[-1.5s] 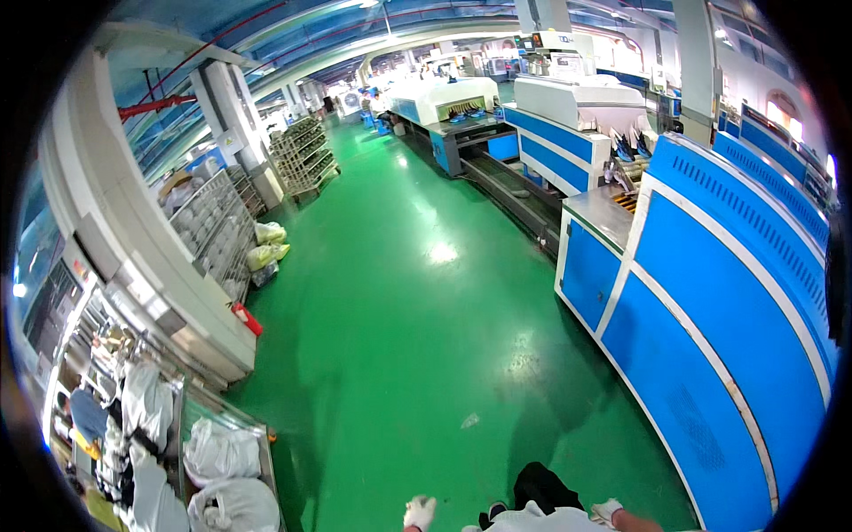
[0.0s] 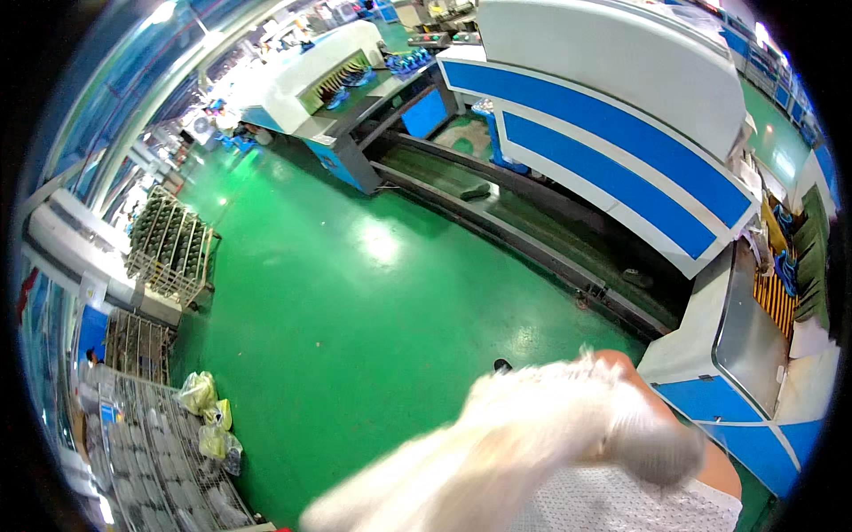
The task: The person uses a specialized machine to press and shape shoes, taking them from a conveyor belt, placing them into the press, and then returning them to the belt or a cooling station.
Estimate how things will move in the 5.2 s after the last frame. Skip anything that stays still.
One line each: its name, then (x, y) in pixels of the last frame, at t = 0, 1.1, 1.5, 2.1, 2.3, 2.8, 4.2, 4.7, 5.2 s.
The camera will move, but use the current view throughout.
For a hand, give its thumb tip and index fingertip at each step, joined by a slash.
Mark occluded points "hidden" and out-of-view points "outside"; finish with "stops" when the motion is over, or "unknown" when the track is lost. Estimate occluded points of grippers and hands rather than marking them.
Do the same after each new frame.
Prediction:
black and blue sneaker: (335, 100) (335, 100) (335, 100) (335, 100) (335, 100) (335, 100) (335, 100) (335, 100) (363, 90)
left hand: (424, 448)/(423, 443) (330, 229)/(328, 233) (351, 232)/(349, 237) (344, 167)/(344, 173) (342, 150)/(342, 155) (357, 140)/(359, 145) (410, 90)/(409, 94) (356, 102)/(341, 107) (358, 95)/(356, 98)
right hand: (578, 452)/(462, 451) (324, 103)/(315, 106) (329, 75)/(324, 75) (332, 58)/(336, 50) (377, 78)/(384, 74) (444, 136)/(451, 141) (493, 93)/(494, 96) (483, 69)/(488, 73) (446, 62)/(451, 65)

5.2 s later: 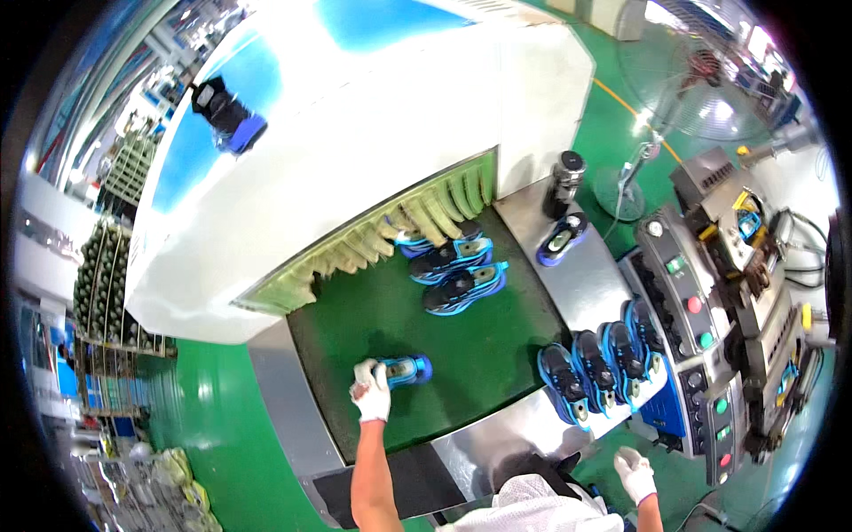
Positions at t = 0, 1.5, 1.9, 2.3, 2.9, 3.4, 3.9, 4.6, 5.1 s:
black and blue sneaker: (397, 371) (740, 482) (788, 442) (781, 357) (802, 365) stops
black and blue sneaker: hidden (772, 349) (781, 374) (667, 410) (526, 401) (538, 415) stops
black shoe with purple sole: (562, 239) (562, 239) (562, 239) (562, 239) (562, 239) (562, 239) (554, 237) (719, 471) hidden
left hand: (382, 369)/(373, 367) (770, 367)/(772, 342) (782, 371)/(782, 356) (652, 438)/(641, 399) (539, 422)/(510, 416) (545, 329)/(518, 304) (556, 258)/(537, 233) (698, 490)/(703, 468) outside
right hand: (617, 462)/(622, 451) (697, 511)/(705, 509) (766, 459)/(762, 462) (770, 362)/(769, 372) (757, 373)/(775, 362) (689, 417)/(713, 398) (656, 491)/(678, 477) (674, 491)/(708, 489) unknown

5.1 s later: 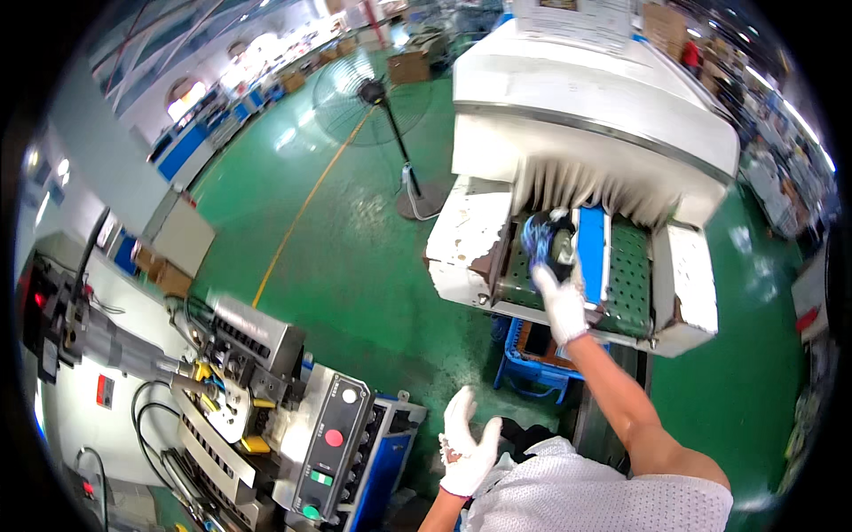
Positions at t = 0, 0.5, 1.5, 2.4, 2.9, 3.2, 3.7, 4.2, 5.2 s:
black and blue sneaker: outside outside outside (259, 523) (227, 511) outside (213, 507) outside outside
black and blue sneaker: (206, 502) (206, 502) (206, 502) (206, 492) (198, 515) outside outside outside outside
left hand: (497, 421)/(467, 391) outside outside (212, 494)/(199, 503) (196, 520)/(188, 529) outside outside outside outside
right hand: (535, 269)/(574, 246) (537, 192)/(548, 169) outside (298, 521)/(291, 507) (268, 502)/(267, 492) (202, 518)/(199, 514) (216, 486)/(215, 480) outside/(265, 529) outside

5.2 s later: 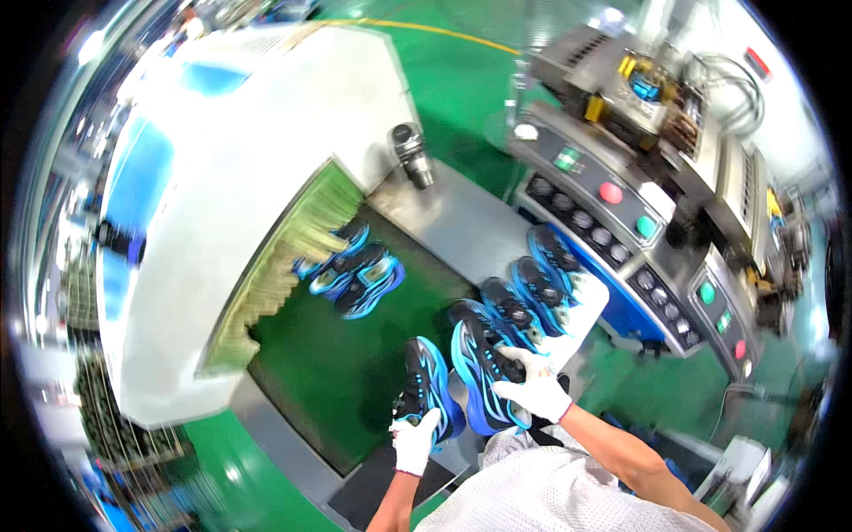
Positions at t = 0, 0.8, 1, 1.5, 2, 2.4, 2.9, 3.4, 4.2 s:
black and blue sneaker: (485, 372) outside outside outside stops
black and blue sneaker: (429, 390) (722, 511) (723, 520) (736, 517) stops
black and blue sneaker: (370, 286) (370, 286) (370, 286) (370, 286) (370, 286) (375, 299) (590, 269) (742, 366) (772, 267)
left hand: (438, 413)/(418, 423) (707, 508)/(727, 486) (718, 522)/(733, 506) (678, 459)/(681, 451) (361, 295)/(327, 290) (381, 300)/(364, 293) (617, 319)/(625, 298) (762, 254)/(755, 224) (735, 253)/(730, 219)
right hand: (496, 388)/(505, 351) outside outside (705, 507)/(709, 508) (646, 394)/(656, 377) (630, 378)/(639, 358) (585, 334)/(597, 290) (729, 390)/(725, 380) (775, 273)/(771, 269)

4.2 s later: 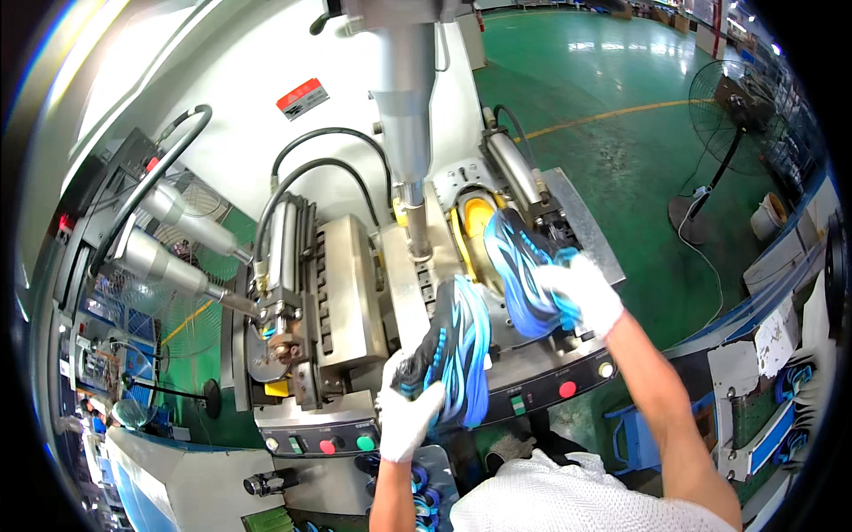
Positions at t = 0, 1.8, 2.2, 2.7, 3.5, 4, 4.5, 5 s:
black and blue sneaker: (449, 356) outside stops
black and blue sneaker: hidden hidden hidden (266, 319) (266, 319) (299, 311) (284, 316) (309, 516)
black and blue sneaker: (532, 275) (502, 222) stops
black and blue sneaker: hidden outside outside (354, 525) (368, 430) (392, 406) (371, 406) (286, 328)
left hand: (443, 386)/(415, 352) outside outside (351, 514)/(333, 496) (293, 407)/(277, 389) (314, 320)/(291, 315) (281, 311)/(258, 309) (329, 525)/(310, 528)
right hand: (539, 279)/(536, 273) outside/(408, 528) outside/(385, 526) (393, 502)/(378, 495) (430, 434)/(406, 406) (449, 434)/(438, 403) (427, 425)/(426, 393) (290, 315)/(292, 313)

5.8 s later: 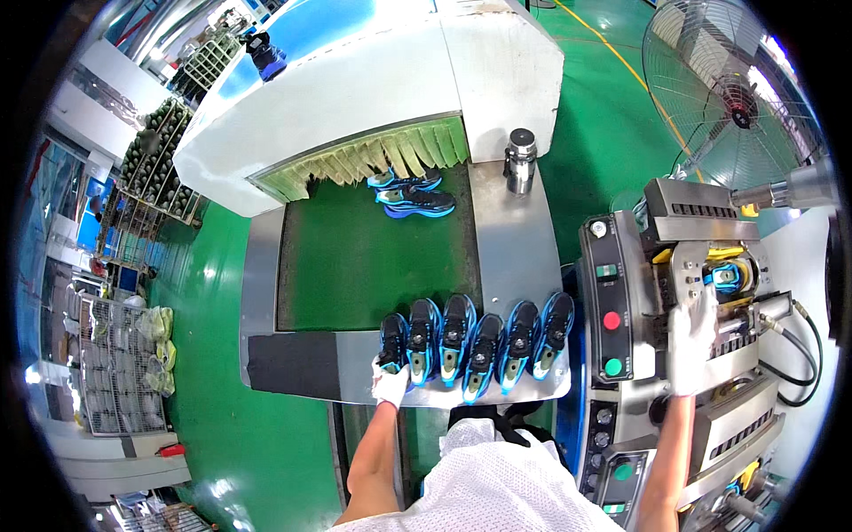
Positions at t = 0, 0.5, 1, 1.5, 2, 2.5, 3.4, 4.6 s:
black and blue sneaker: (423, 340) (423, 340) (425, 344) (479, 523) outside outside outside hidden
black and blue sneaker: (391, 348) (389, 349) (383, 321) (496, 484) outside outside outside hidden
left hand: (407, 370)/(380, 357) (393, 362)/(377, 371) (374, 337)/(359, 326) (464, 482)/(474, 453) outside outside (498, 423)/(499, 415) (478, 396)/(484, 395)
right hand: (681, 311)/(710, 287) (474, 378)/(488, 339) (419, 354)/(452, 344) outside outside outside (524, 455)/(523, 455) (504, 443)/(508, 434)

